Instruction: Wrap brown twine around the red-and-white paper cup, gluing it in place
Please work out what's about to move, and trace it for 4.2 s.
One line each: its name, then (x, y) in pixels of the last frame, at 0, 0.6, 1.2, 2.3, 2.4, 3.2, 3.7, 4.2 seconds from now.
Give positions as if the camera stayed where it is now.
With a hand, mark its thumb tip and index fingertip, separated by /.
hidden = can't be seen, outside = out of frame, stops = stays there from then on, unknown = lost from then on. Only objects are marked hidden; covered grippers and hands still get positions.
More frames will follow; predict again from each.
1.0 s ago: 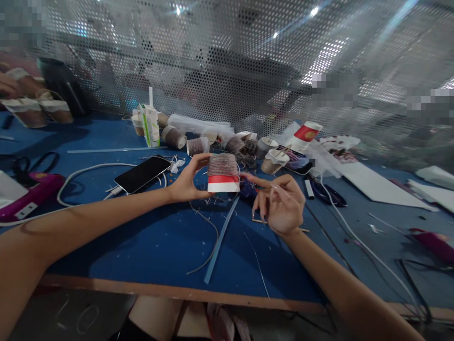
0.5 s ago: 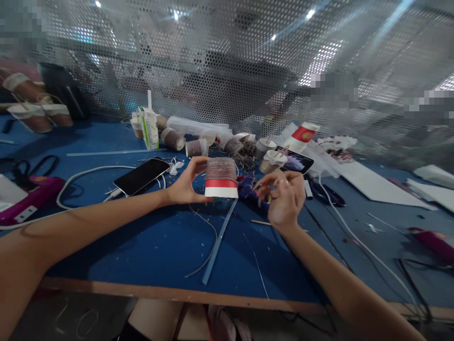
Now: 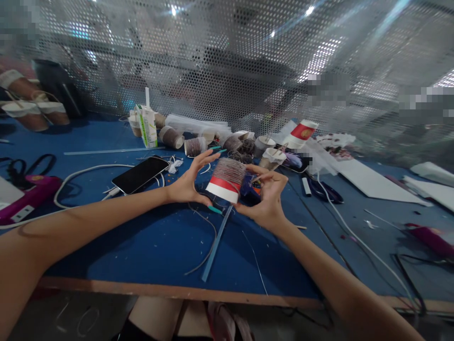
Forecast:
twine-wrapped red-and-white paper cup: (226, 180) (208, 162) (208, 161) (213, 168) (212, 168) (212, 168) stops
left hand: (212, 211)/(214, 153) (212, 182)/(197, 148) (212, 183)/(196, 148) (214, 181)/(208, 154) (214, 181)/(209, 154) (212, 178)/(208, 153) (212, 177)/(204, 151) (211, 176)/(201, 150)
right hand: (229, 199)/(258, 183) (245, 189)/(247, 194) (253, 200)/(252, 189) (235, 199)/(243, 205) (236, 199)/(246, 206) (240, 201)/(248, 206) (244, 199)/(253, 205) (248, 197)/(255, 202)

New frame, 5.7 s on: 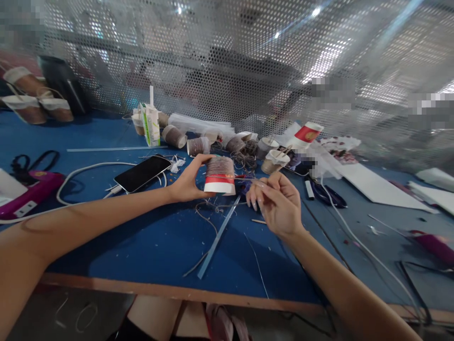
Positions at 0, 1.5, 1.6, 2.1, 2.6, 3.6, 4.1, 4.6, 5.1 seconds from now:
twine-wrapped red-and-white paper cup: (220, 176) (213, 166) (216, 169) (217, 174) (217, 174) (221, 177) (224, 183) (222, 177) (222, 175)
length of brown twine: (213, 224) (237, 199) (238, 211) (240, 212) (240, 211) (231, 207) (230, 209) (232, 207) (246, 208)
left hand: (216, 193)/(216, 157) (212, 183)/(204, 149) (215, 189)/(210, 153) (216, 192)/(214, 157) (218, 190)/(216, 158) (214, 204)/(213, 156) (218, 202)/(223, 163) (219, 194)/(219, 159) (217, 197)/(214, 158)
right hand: (257, 184)/(275, 193) (262, 200)/(263, 187) (259, 207)/(252, 193) (255, 193)/(247, 193) (255, 196)/(254, 201) (231, 204)/(252, 167) (231, 203)/(249, 176) (239, 207)/(242, 203) (262, 186)/(273, 172)

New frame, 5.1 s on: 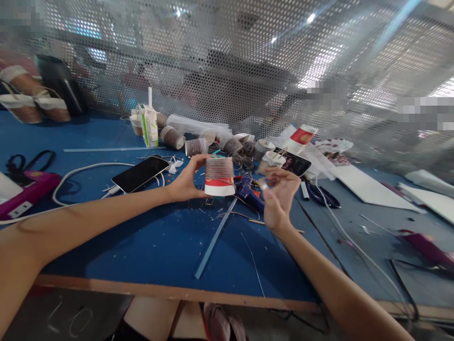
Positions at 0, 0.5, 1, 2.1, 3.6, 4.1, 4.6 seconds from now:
twine-wrapped red-and-white paper cup: (219, 176) (222, 188) (219, 176) (205, 156) (214, 168) stops
length of brown twine: (243, 208) (231, 211) (234, 209) (222, 204) (245, 228) stops
left hand: (214, 197)/(212, 159) (215, 209)/(222, 166) (216, 192)/(216, 159) (209, 178)/(195, 148) (210, 180)/(210, 154) (209, 180)/(209, 154) (208, 179)/(207, 151)
right hand: (258, 186)/(269, 173) (225, 203)/(244, 173) (243, 220)/(238, 210) (247, 203)/(250, 190) (235, 200)/(244, 204) (236, 202)/(246, 204) (242, 199)/(251, 205)

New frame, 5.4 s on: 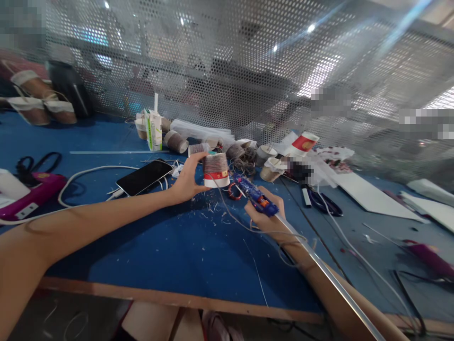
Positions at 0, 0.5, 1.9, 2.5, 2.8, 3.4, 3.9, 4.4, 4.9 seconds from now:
twine-wrapped red-and-white paper cup: (216, 170) (214, 165) (218, 180) stops
blue hot glue gun with long glue stick: (254, 194) (245, 196) stops
length of brown twine: (250, 228) (235, 229) (249, 211) (241, 220) (244, 215) (249, 208) (249, 200) (251, 200) (243, 198)
left hand: (212, 185)/(208, 155) (213, 184)/(202, 151) (210, 194)/(213, 162) (213, 201)/(218, 168) (215, 199)/(216, 167) (212, 193)/(213, 163) (213, 195)/(213, 162) (213, 197)/(215, 164) (214, 200)/(216, 165)
right hand: (248, 201)/(258, 206) (250, 205)/(249, 187) (278, 179)/(278, 190) (265, 197)/(261, 209) unknown

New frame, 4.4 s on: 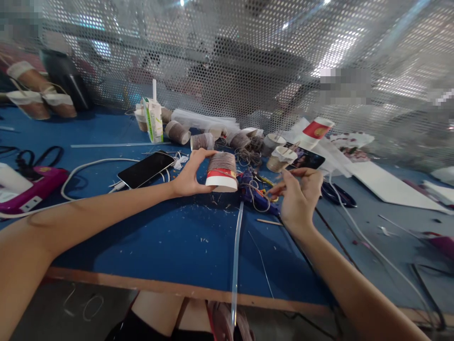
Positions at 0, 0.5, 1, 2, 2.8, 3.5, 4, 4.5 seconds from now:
twine-wrapped red-and-white paper cup: (222, 171) (223, 173) (223, 173) (225, 179) (230, 182) (225, 170) (225, 173) (225, 174)
length of brown twine: (258, 192) (249, 189) (256, 190) (251, 184) (253, 187) (251, 182) (255, 187) (250, 185)
left hand: (217, 189)/(218, 154) (218, 192)/(219, 155) (217, 192)/(221, 156) (222, 194)/(224, 160) (219, 208)/(227, 157) (221, 197)/(218, 150) stops
right hand: (282, 168)/(293, 174) (259, 192)/(261, 202) (289, 175)/(285, 187) (242, 207)/(242, 212) (233, 201)/(258, 172) (249, 216)/(254, 213) (297, 175)/(290, 189) (253, 198)/(254, 204)

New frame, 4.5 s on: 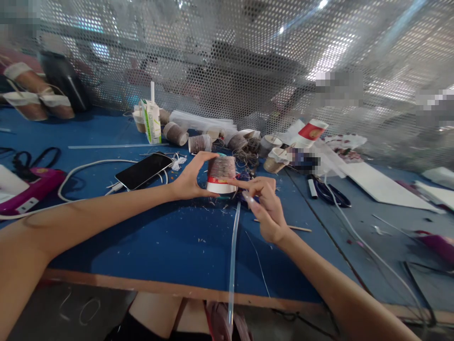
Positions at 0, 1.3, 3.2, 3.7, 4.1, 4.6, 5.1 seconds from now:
twine-wrapped red-and-white paper cup: (222, 174) (217, 162) (216, 165) (216, 165) (216, 164) stops
blue hot glue gun with long glue stick: (247, 190) (247, 190) (249, 195) (250, 196) (253, 194) (261, 193) (264, 190)
length of brown twine: (246, 185) (246, 193) (232, 193) (232, 193) (235, 191) (241, 193) (244, 191)
left hand: (220, 197)/(220, 155) (216, 183)/(205, 144) (215, 177)/(216, 149) (216, 176)/(216, 149) (215, 176)/(213, 148) (219, 177)/(210, 147) (218, 176)/(208, 146)
right hand: (249, 198)/(250, 204) (249, 191)/(266, 162) (236, 204)/(245, 205) (237, 203)/(245, 206) (239, 202)/(251, 206) (244, 200)/(251, 205) (246, 197)/(256, 203)

